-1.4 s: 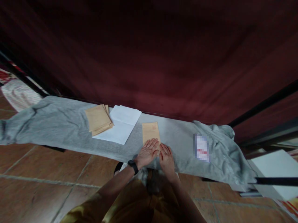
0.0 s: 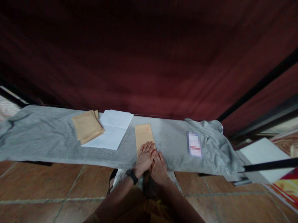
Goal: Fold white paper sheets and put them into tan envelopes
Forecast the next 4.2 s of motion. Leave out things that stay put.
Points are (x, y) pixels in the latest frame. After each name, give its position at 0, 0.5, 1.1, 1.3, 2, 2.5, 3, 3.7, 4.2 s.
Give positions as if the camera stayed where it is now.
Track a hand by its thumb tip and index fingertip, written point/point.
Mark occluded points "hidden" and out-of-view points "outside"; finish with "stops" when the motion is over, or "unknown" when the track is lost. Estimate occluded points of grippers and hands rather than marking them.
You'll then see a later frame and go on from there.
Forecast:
left hand: (153, 151)/(154, 144) (152, 136)/(152, 130) (145, 150)/(143, 140) (142, 155)/(140, 145) (140, 156)/(140, 148) (139, 156)/(140, 147) (154, 160)/(152, 149) (154, 145)/(152, 137) (150, 141)/(148, 134)
right hand: (147, 164)/(147, 154) (146, 162)/(146, 152) (146, 162)/(147, 151) (147, 161)/(147, 152) (153, 160)/(155, 150) (151, 164)/(151, 153) (154, 165)/(151, 154) (152, 164)/(152, 154) (152, 163)/(152, 153)

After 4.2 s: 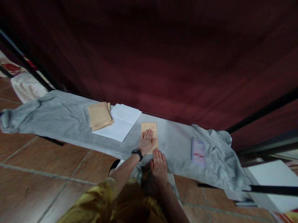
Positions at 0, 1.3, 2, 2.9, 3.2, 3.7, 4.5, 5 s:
tan envelope: (149, 138) (151, 135) (154, 138) (152, 138) (152, 138) (151, 138) (152, 137) (178, 139)
left hand: (154, 140)/(153, 132) (150, 150)/(150, 141) (147, 149)/(147, 140) (160, 136)/(159, 131) (160, 135)/(160, 130) (153, 153)/(157, 145) (153, 157)/(156, 147) (152, 155)/(154, 145)
right hand: (153, 161)/(154, 151) (156, 155)/(156, 149) (153, 155)/(149, 158) (154, 156)/(156, 147) (153, 156)/(155, 148) (156, 157)/(156, 148) (159, 148)/(157, 149) (186, 152)/(184, 151)

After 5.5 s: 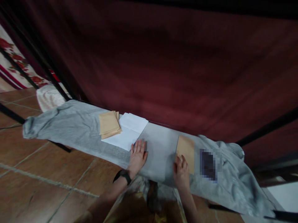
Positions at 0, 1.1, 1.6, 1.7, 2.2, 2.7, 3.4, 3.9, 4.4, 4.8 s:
white paper sheet: (127, 131) (126, 131) (143, 144) (145, 145) (150, 146) stops
left hand: (145, 152)/(145, 143) (128, 143)/(130, 143) (149, 167)/(152, 161) (149, 168)/(151, 159) (144, 157)/(145, 147) (142, 154)/(143, 145) (146, 158)/(148, 149) (148, 142)/(151, 135) (151, 134)/(150, 129) (150, 134)/(149, 128)
right hand: (176, 164)/(177, 157) (165, 167)/(166, 159) unknown

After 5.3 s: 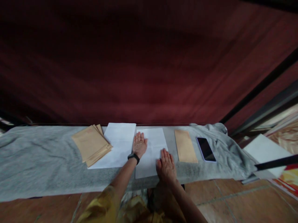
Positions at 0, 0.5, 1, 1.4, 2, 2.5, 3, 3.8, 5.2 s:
left hand: (147, 140)/(143, 134) (151, 165)/(148, 154) (151, 169)/(152, 157) (148, 170)/(147, 158) (151, 167)/(152, 156) (147, 159)/(146, 151) (149, 147)/(148, 139) (150, 137)/(146, 131) (145, 175)/(144, 163)
right hand: (159, 161)/(162, 151) (161, 161)/(164, 151) (155, 165)/(155, 155) (159, 166)/(161, 155) (156, 165)/(156, 155) (163, 158)/(167, 149) (153, 144)/(152, 138) (156, 135)/(159, 129) (164, 169)/(167, 158)

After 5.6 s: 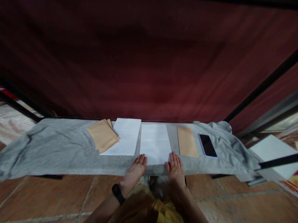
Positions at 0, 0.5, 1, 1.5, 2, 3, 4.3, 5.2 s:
left hand: (141, 167)/(147, 159) (139, 166)/(148, 159) (142, 160)/(144, 161) (142, 152)/(141, 145) (143, 153)/(146, 145) (160, 151)/(159, 143) (150, 145)/(148, 137) (157, 162)/(157, 153)
right hand: (167, 164)/(171, 154) (167, 165)/(170, 155) (175, 161)/(172, 154) (170, 151)/(169, 151) (169, 151)/(169, 146) (164, 152)/(165, 144) (162, 145)/(166, 139) (160, 148)/(160, 143)

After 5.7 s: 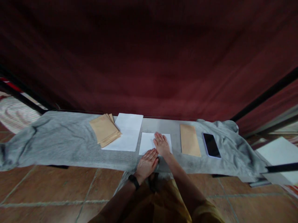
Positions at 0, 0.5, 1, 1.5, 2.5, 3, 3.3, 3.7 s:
left hand: (157, 160)/(159, 153) (156, 160)/(158, 154) (157, 154)/(158, 145) (152, 147)/(148, 138) (151, 146)/(147, 138) (160, 144)/(159, 136) (154, 142)/(152, 134) (152, 142)/(152, 135)
right hand: (155, 141)/(155, 135) (157, 151)/(155, 144) (159, 156)/(158, 147) (163, 155)/(169, 147) (163, 143)/(165, 136) (164, 143)/(166, 136) (163, 142)/(165, 136) (154, 141)/(154, 135)

